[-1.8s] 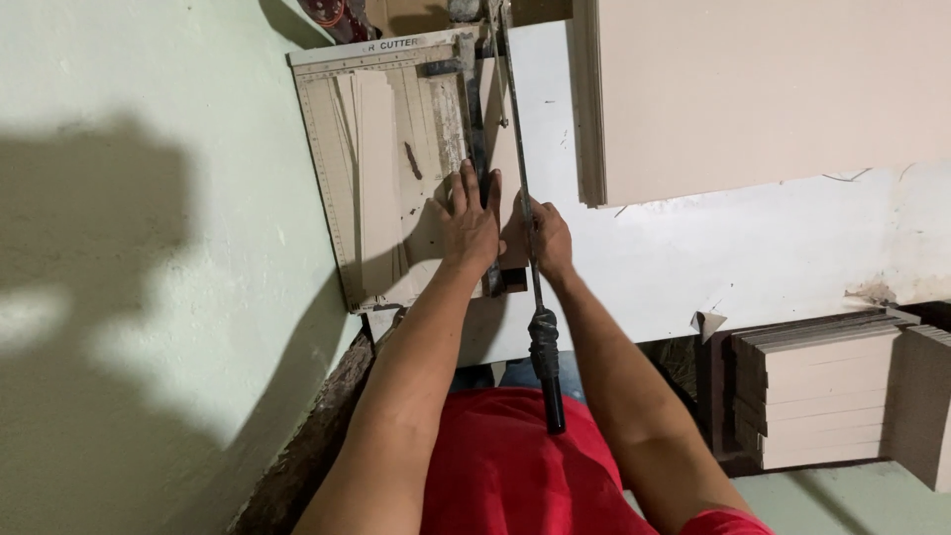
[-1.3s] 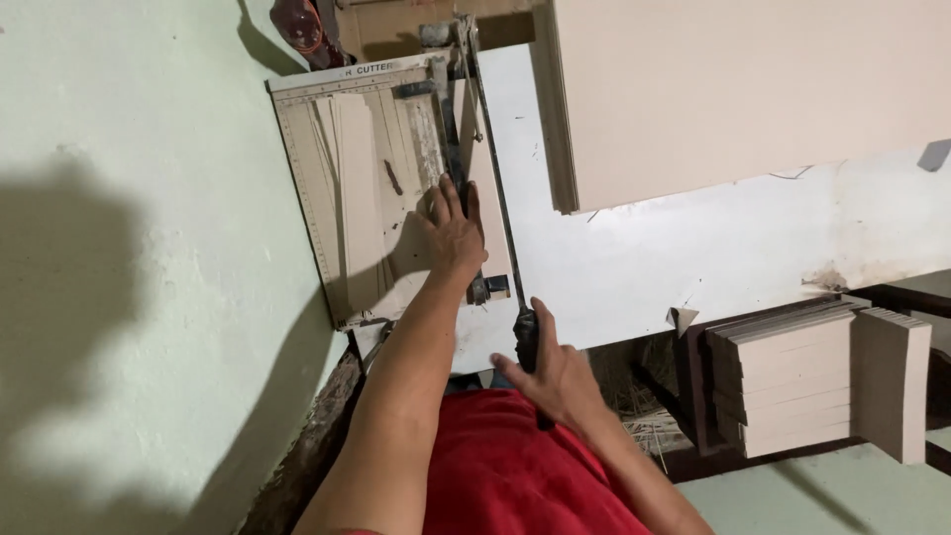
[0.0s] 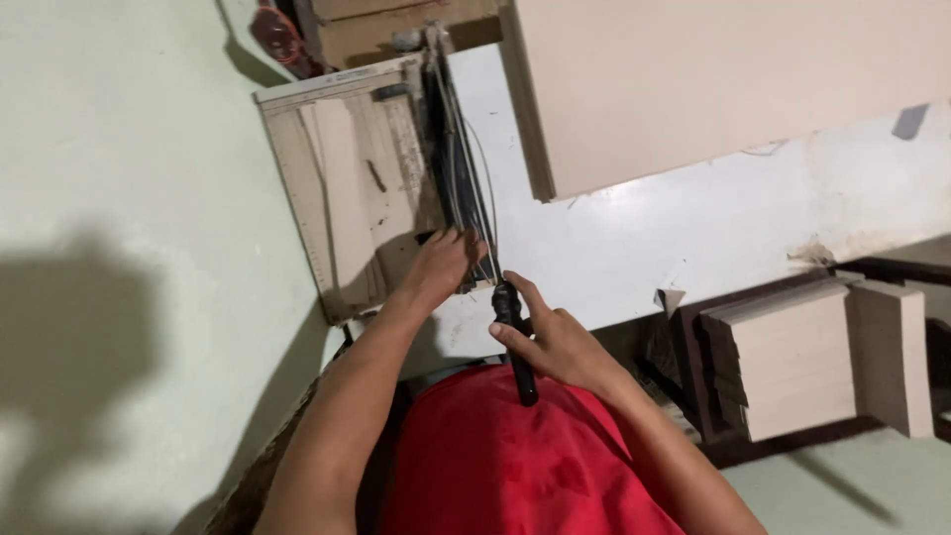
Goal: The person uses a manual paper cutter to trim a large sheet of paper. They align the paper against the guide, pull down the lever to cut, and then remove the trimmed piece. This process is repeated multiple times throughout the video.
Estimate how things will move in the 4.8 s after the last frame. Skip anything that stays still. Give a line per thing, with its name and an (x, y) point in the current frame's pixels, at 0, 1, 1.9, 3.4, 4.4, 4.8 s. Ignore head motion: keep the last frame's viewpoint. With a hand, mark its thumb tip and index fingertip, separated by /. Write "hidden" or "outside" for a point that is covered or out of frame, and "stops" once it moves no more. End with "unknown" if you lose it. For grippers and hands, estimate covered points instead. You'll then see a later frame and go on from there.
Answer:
large beige paper sheet: (743, 74) (743, 74) (779, 55) (740, 113) (648, 126) (645, 125)
beige paper strip: (441, 178) (333, 154) (328, 160) stops
left hand: (475, 260)/(470, 259) (380, 189)/(318, 178) (430, 189)/(380, 151) (452, 193)/(453, 191) (462, 221)/(444, 166) (459, 227)/(446, 164)
right hand: (493, 331)/(504, 277) (606, 314)/(619, 298) (626, 156)/(632, 175) (623, 232)/(630, 238) (545, 238)/(543, 246) (510, 269)/(511, 267)

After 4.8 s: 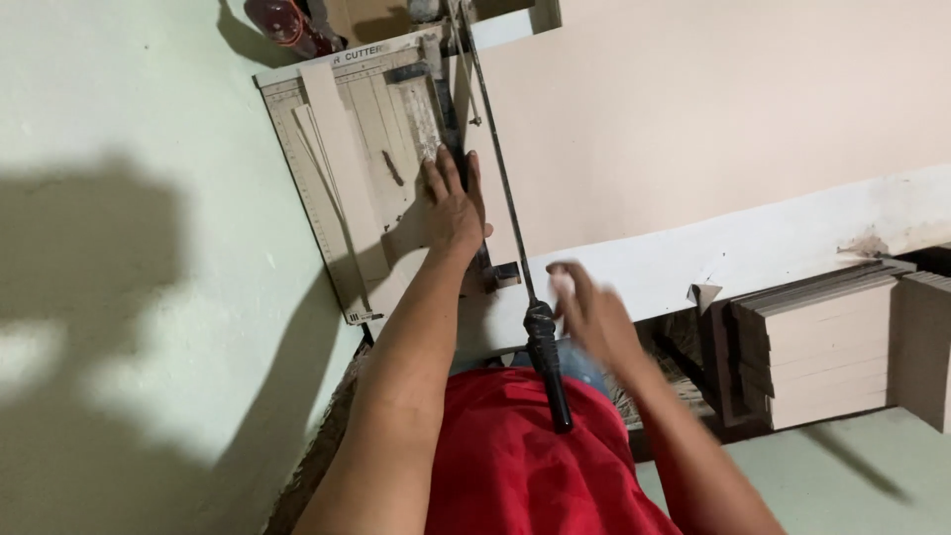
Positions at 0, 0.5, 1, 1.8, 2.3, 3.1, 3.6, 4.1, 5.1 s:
paper cutter lever with black handle: (519, 241) (510, 238) (520, 243) (520, 243) (510, 222) (522, 239) stops
large beige paper sheet: (706, 119) (706, 122) (725, 119) (727, 127) (728, 121) (739, 121) (737, 128) (745, 183) (719, 116)
beige paper strip: hidden (478, 158) (401, 172) (369, 183) (369, 183) hidden hidden hidden hidden
beige paper strip: hidden hidden hidden hidden (485, 161) (373, 190) (360, 170) (353, 165) (357, 178)
left hand: (486, 227)/(471, 158) (486, 229)/(473, 158) (441, 268)/(440, 261) (493, 233)/(467, 166) (489, 231)/(470, 162) (396, 246)/(390, 230) (386, 202)/(334, 182) (401, 200)/(342, 174) (490, 234)/(473, 162)
right hand: (546, 286)/(544, 277) (523, 342)/(541, 290) (635, 222)/(641, 234) (576, 261)/(574, 269) (531, 334)/(537, 285) (643, 223)/(657, 228) (635, 235)/(640, 245) (627, 291)/(629, 302) (521, 352)/(543, 292)

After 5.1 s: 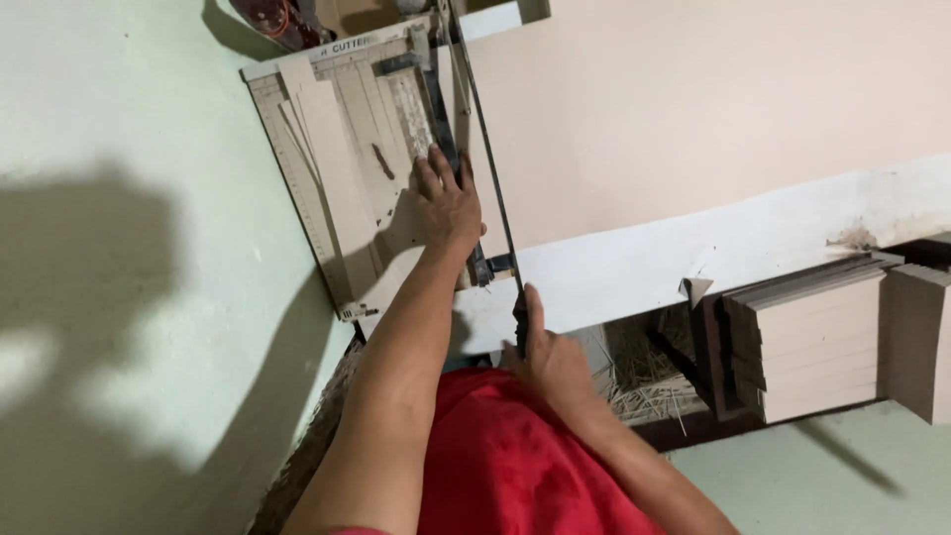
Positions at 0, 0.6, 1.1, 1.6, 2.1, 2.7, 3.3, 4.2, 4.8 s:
large beige paper sheet: (706, 111) (742, 107) (742, 107) (726, 129) (721, 108) (736, 107) (714, 111) (715, 108) (727, 171)
beige paper strip: hidden (479, 151) (445, 172) (341, 172) (341, 172) (341, 172) hidden hidden hidden
beige paper strip: hidden hidden hidden hidden hidden (481, 147) (327, 174) (325, 179) (325, 169)
left hand: (479, 229)/(461, 157) (480, 228)/(463, 156) (470, 264)/(463, 271) (443, 233)/(438, 195) (481, 229)/(460, 164) (490, 237)/(494, 187) (377, 264)/(378, 267) (308, 198)/(287, 154) (374, 218)/(336, 181)
right hand: (509, 347)/(531, 287) (524, 326)/(528, 278) (614, 230)/(628, 233) (590, 228)/(591, 242) (512, 325)/(541, 265) (545, 318)/(547, 280) (487, 255)/(486, 239) (597, 213)/(603, 222) (615, 273)/(617, 281)

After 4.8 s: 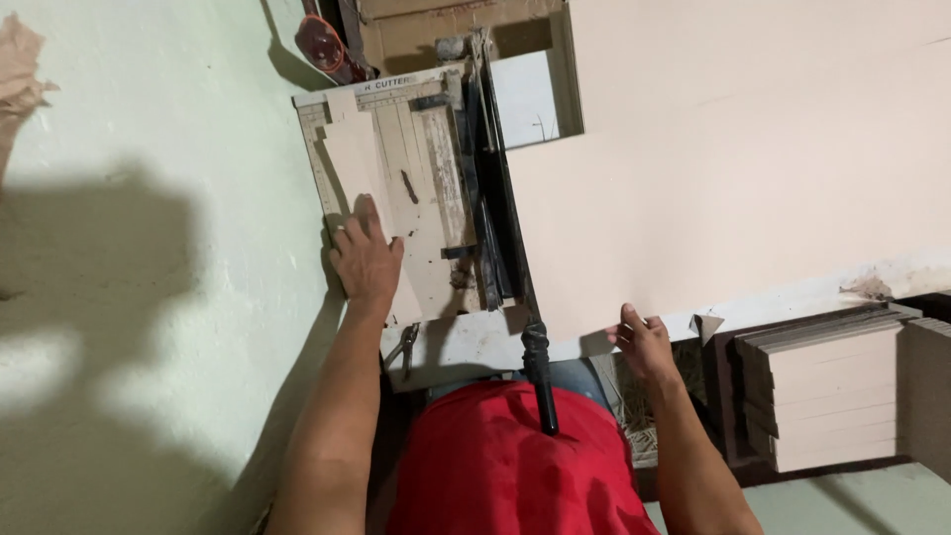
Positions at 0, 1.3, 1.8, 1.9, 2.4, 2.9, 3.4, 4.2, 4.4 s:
large beige paper sheet: (736, 215) (704, 166) (708, 162) (708, 160) (717, 160) (730, 175) (713, 169) (727, 160) (727, 160)
beige paper strip: hidden hidden hidden hidden (491, 181) (370, 200) (368, 187) stops
left hand: (401, 240)/(369, 205) (499, 255)/(487, 192) (494, 254)/(479, 193) (494, 253)/(482, 190) (528, 265)/(509, 211) (395, 275)/(398, 279) (502, 256)/(484, 190) (497, 259)/(491, 191) (514, 255)/(513, 227)
right hand: (625, 307)/(627, 315) (574, 266)/(567, 284) (511, 364)/(535, 316) (516, 359)/(535, 320) (543, 339)/(545, 310) (644, 262)/(648, 275) (602, 262)/(597, 271) (522, 364)/(541, 309) (553, 336)/(556, 308)

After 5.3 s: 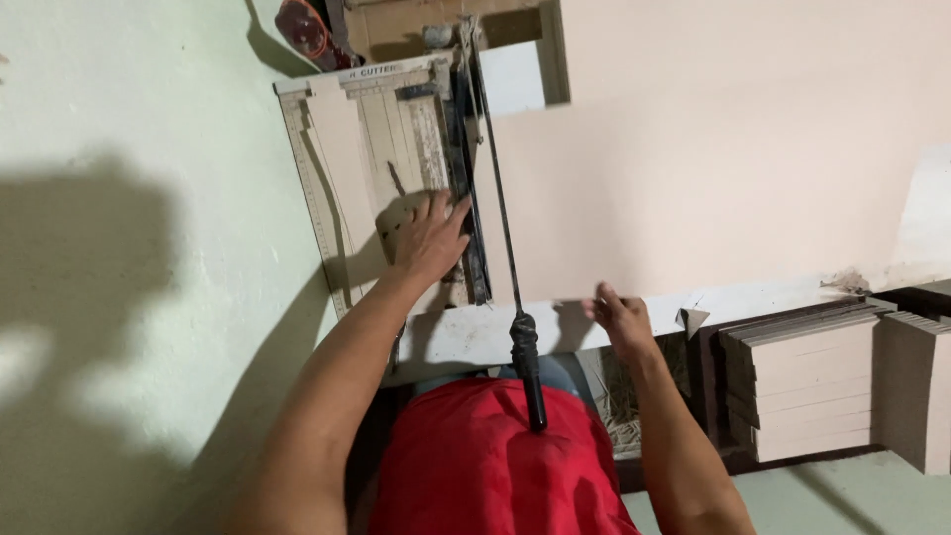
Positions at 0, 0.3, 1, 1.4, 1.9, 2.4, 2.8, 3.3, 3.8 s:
paper cutter lever with black handle: (510, 256) (510, 256) (501, 235) (511, 256) (511, 256) (511, 256) (511, 256) (509, 250) (511, 261)
large beige paper sheet: (691, 193) (685, 162) (698, 154) (698, 154) (695, 179) (674, 162) (671, 156) (685, 157) (685, 157)
beige paper strip: hidden hidden (479, 172) (479, 183) (344, 183) (346, 175) stops
left hand: (466, 236)/(465, 201) (491, 250)/(471, 192) (479, 251)/(472, 180) (503, 262)/(494, 250) (404, 255)/(413, 244) (490, 241)/(472, 183) (483, 248)/(472, 178) (483, 250)/(475, 177) (491, 247)/(489, 208)
right hand: (602, 282)/(598, 300) (592, 255)/(583, 270) (510, 338)/(520, 296) (568, 287)/(564, 288) (606, 268)/(605, 283) (587, 261)/(578, 273) (519, 321)/(533, 279) (507, 349)/(519, 304) (504, 360)/(535, 304)

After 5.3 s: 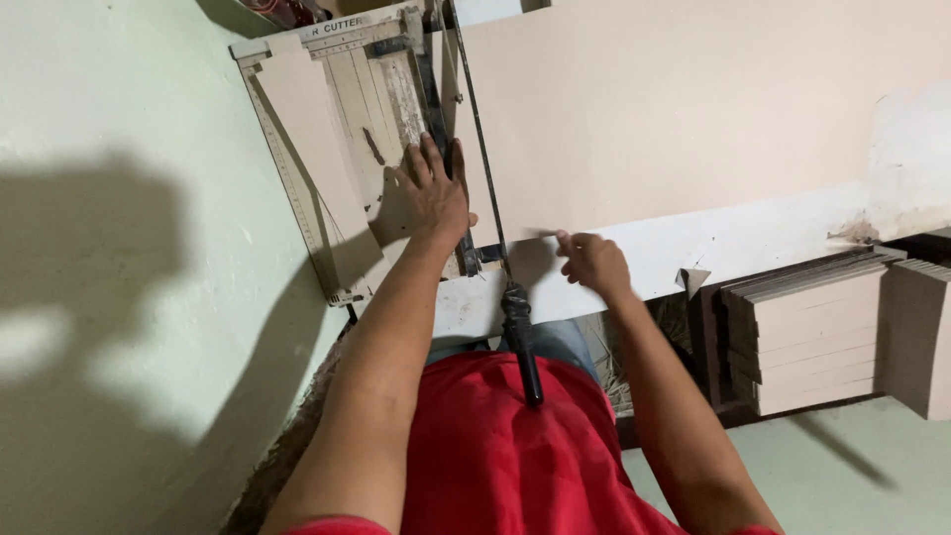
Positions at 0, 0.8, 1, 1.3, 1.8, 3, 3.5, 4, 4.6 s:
paper cutter lever with black handle: (499, 226) (502, 224) (495, 226) (495, 226) (495, 226) (502, 228) (497, 228) (497, 228) (494, 202)
large beige paper sheet: (661, 107) (680, 114) (680, 114) (676, 135) (647, 116) (668, 114) (652, 129) (628, 118) (639, 112)
beige paper strip: hidden (469, 139) (436, 157) (314, 152) (315, 145) (315, 145) hidden hidden hidden
beige paper strip: hidden hidden hidden hidden hidden (468, 141) (331, 155) stops
left hand: (473, 219)/(455, 146) (474, 210)/(480, 167) (467, 254)/(461, 254) (377, 254)/(377, 236) (479, 215)/(458, 146) (480, 188)/(479, 172) (372, 249)/(384, 242) (479, 219)/(456, 149) (472, 219)/(457, 143)
right hand: (556, 233)/(555, 253) (521, 315)/(539, 270) (592, 226)/(608, 229) (613, 234)/(618, 246) (570, 218)/(568, 234) (520, 335)/(540, 273) (623, 218)/(623, 230) (579, 223)/(573, 243) (507, 306)/(515, 266)

